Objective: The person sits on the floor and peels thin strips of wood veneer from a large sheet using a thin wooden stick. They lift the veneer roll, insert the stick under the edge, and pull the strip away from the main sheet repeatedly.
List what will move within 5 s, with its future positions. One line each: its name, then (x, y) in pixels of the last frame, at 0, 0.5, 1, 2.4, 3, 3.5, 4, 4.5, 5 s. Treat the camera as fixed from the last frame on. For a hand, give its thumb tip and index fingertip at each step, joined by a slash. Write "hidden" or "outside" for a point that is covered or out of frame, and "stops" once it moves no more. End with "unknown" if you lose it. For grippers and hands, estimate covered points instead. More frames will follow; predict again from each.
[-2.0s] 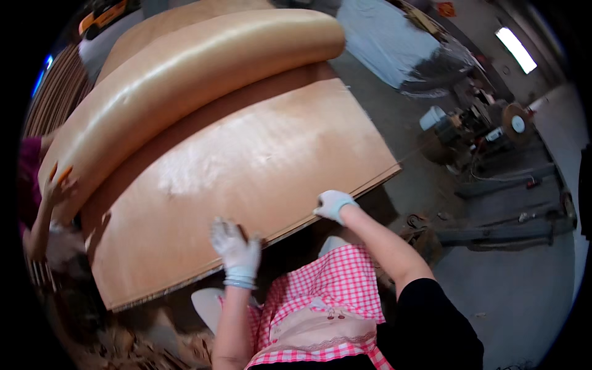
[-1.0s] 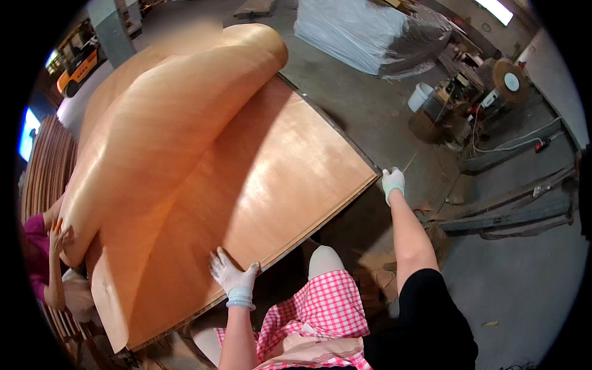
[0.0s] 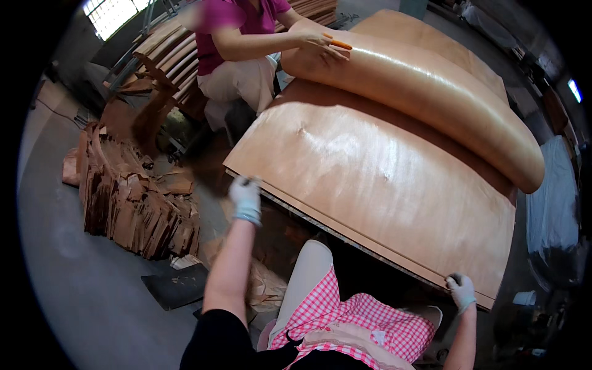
thin brown tape strip: (350, 228) (359, 240) (426, 274) (480, 307) (345, 229) (353, 236) (422, 271) (450, 287) (444, 284)
left hand: (257, 179)/(253, 178) (241, 169)/(237, 167) (414, 262)/(415, 230) (431, 299)/(433, 292) (241, 170)/(239, 170) (237, 168)/(232, 167) (418, 265)/(417, 230) (408, 263)/(412, 228) (422, 270)/(422, 255)
right hand: (449, 279)/(448, 280) (451, 288)/(459, 290) (440, 283)/(445, 286) (429, 296)/(427, 295) (461, 287)/(463, 287) (444, 281)/(449, 284) (432, 276)/(436, 278) (484, 307)/(484, 304) (478, 295)/(477, 296)

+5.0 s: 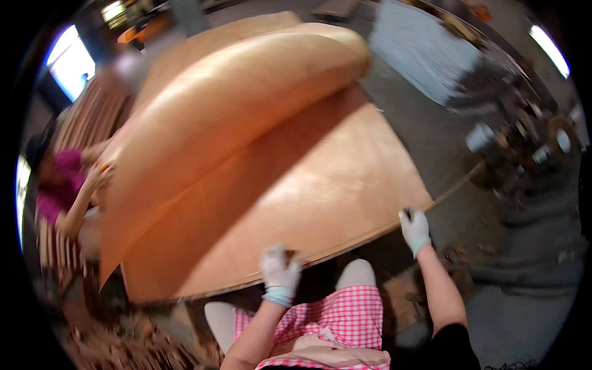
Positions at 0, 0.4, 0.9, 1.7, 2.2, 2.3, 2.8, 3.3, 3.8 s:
thin brown tape strip: (352, 240) (343, 275) (219, 285) (307, 258) (356, 237) (353, 239) (348, 241) (271, 285) (225, 284)
left hand: (301, 260)/(287, 250) (296, 291)/(294, 285) (144, 296)/(143, 298) (260, 261)/(232, 244) (287, 260)/(257, 233) unknown
right hand: (399, 214)/(403, 214) (285, 297)/(287, 292) (371, 231)/(375, 229) (344, 243)/(356, 236) (415, 209)/(415, 206) (425, 205)/(425, 202) (391, 221)/(394, 219) (284, 291)/(286, 279) (370, 234)/(378, 229)

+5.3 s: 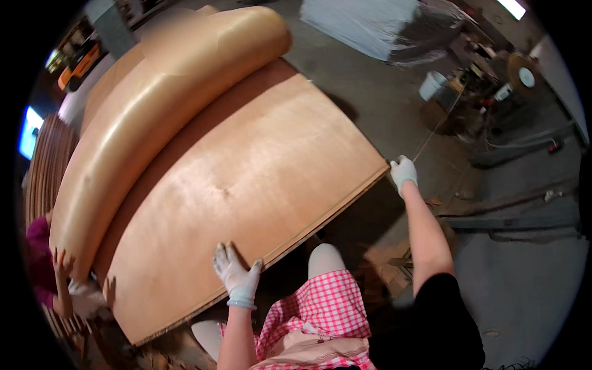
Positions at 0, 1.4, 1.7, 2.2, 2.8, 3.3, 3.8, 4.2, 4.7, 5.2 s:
thin brown tape strip: (310, 225) (196, 317) (185, 308) (190, 305) (249, 268) (297, 232) (304, 222) (315, 252) (216, 295) (191, 304)
left hand: (256, 263)/(226, 245) (148, 340)/(151, 342) (144, 332)/(146, 335) (140, 335)/(139, 336) (193, 288)/(168, 281) (246, 262)/(206, 246) (244, 263)/(209, 250) (272, 292)/(263, 282) (182, 313)/(178, 313) (143, 332)/(144, 335)
right hand: (387, 164)/(391, 164) (321, 229)/(326, 230) (299, 230)/(306, 232) (292, 233)/(302, 224) (288, 242)/(299, 232) (356, 186)/(356, 183) (387, 159)/(394, 157) (261, 295)/(265, 291) (276, 267)/(278, 261) (292, 238)/(301, 229)

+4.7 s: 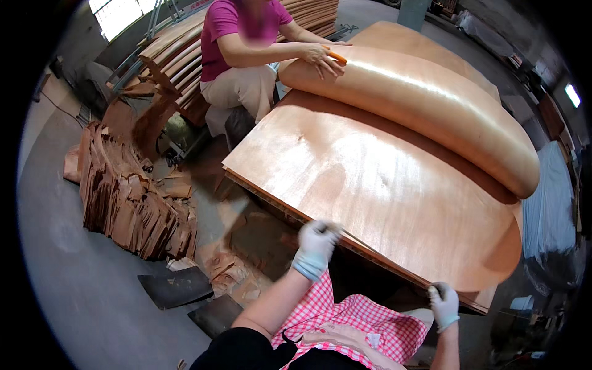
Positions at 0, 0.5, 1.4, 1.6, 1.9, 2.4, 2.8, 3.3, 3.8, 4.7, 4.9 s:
thin brown tape strip: (384, 259) (336, 231) (417, 274) (437, 284) (425, 289) (466, 303) (399, 271) (338, 235) (395, 266) (441, 291) (438, 288)
left hand: (337, 230)/(336, 227) (235, 173)/(230, 173) (403, 266)/(404, 228) (397, 263)/(399, 224) unknown
right hand: (432, 291)/(432, 289) (441, 287)/(445, 288) (428, 283)/(429, 283) (466, 300)/(465, 299) (478, 310)/(479, 309) (443, 299)/(443, 298) (420, 287)/(420, 282) (450, 291)/(454, 293) (433, 286)/(438, 288) (482, 311)/(482, 311) (476, 302)/(476, 303)

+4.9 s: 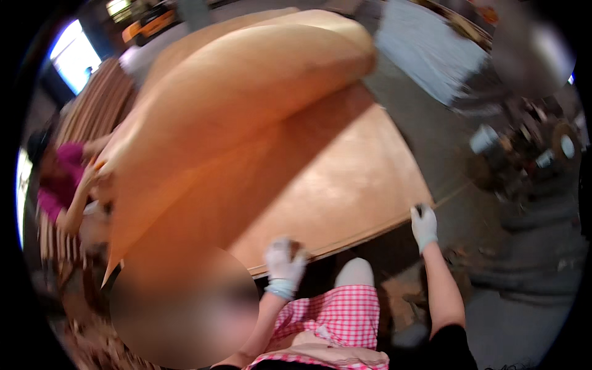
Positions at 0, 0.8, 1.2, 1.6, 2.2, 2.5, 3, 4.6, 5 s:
thin brown tape strip: (356, 233) (229, 269) (228, 277) (279, 262) (352, 238) (363, 235) (377, 251) (322, 246) (362, 234)
left hand: (306, 254)/(292, 242) (171, 281)/(171, 282) (147, 287)/(147, 289) (186, 267)/(167, 257) (296, 254)/(266, 227) (298, 256)/(270, 227) (332, 280)/(328, 268) (296, 250)/(265, 226) (287, 256)/(257, 229)
right hand: (412, 209)/(416, 208) (338, 242)/(340, 241) (371, 230)/(380, 226) (347, 239)/(358, 231) (406, 215)/(406, 212) (432, 202)/(434, 200) (344, 267)/(345, 263) (340, 242)/(346, 237) (431, 204)/(431, 201)

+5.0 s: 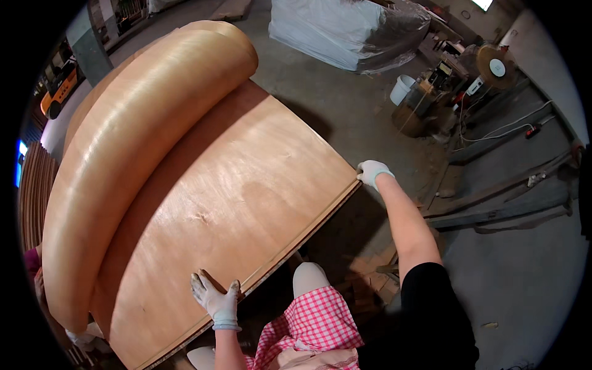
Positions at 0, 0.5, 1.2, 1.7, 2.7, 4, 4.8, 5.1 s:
thin brown tape strip: (296, 237) (278, 263) (191, 324) (194, 323) (294, 240) (186, 329) (252, 278) (270, 259)
left hand: (235, 285)/(197, 271) (268, 291)/(257, 282) (153, 356)/(150, 355) (141, 361)/(141, 362) (232, 291)/(192, 277) (143, 361)/(141, 360) (215, 294)/(184, 281) (243, 279)/(209, 261)
right hand: (360, 178)/(360, 174) (292, 259)/(293, 253) (291, 249)/(294, 245) (272, 257)/(284, 247) (358, 181)/(359, 177) (291, 247)/(295, 246) (279, 254)/(288, 243) (291, 241)/(294, 234)

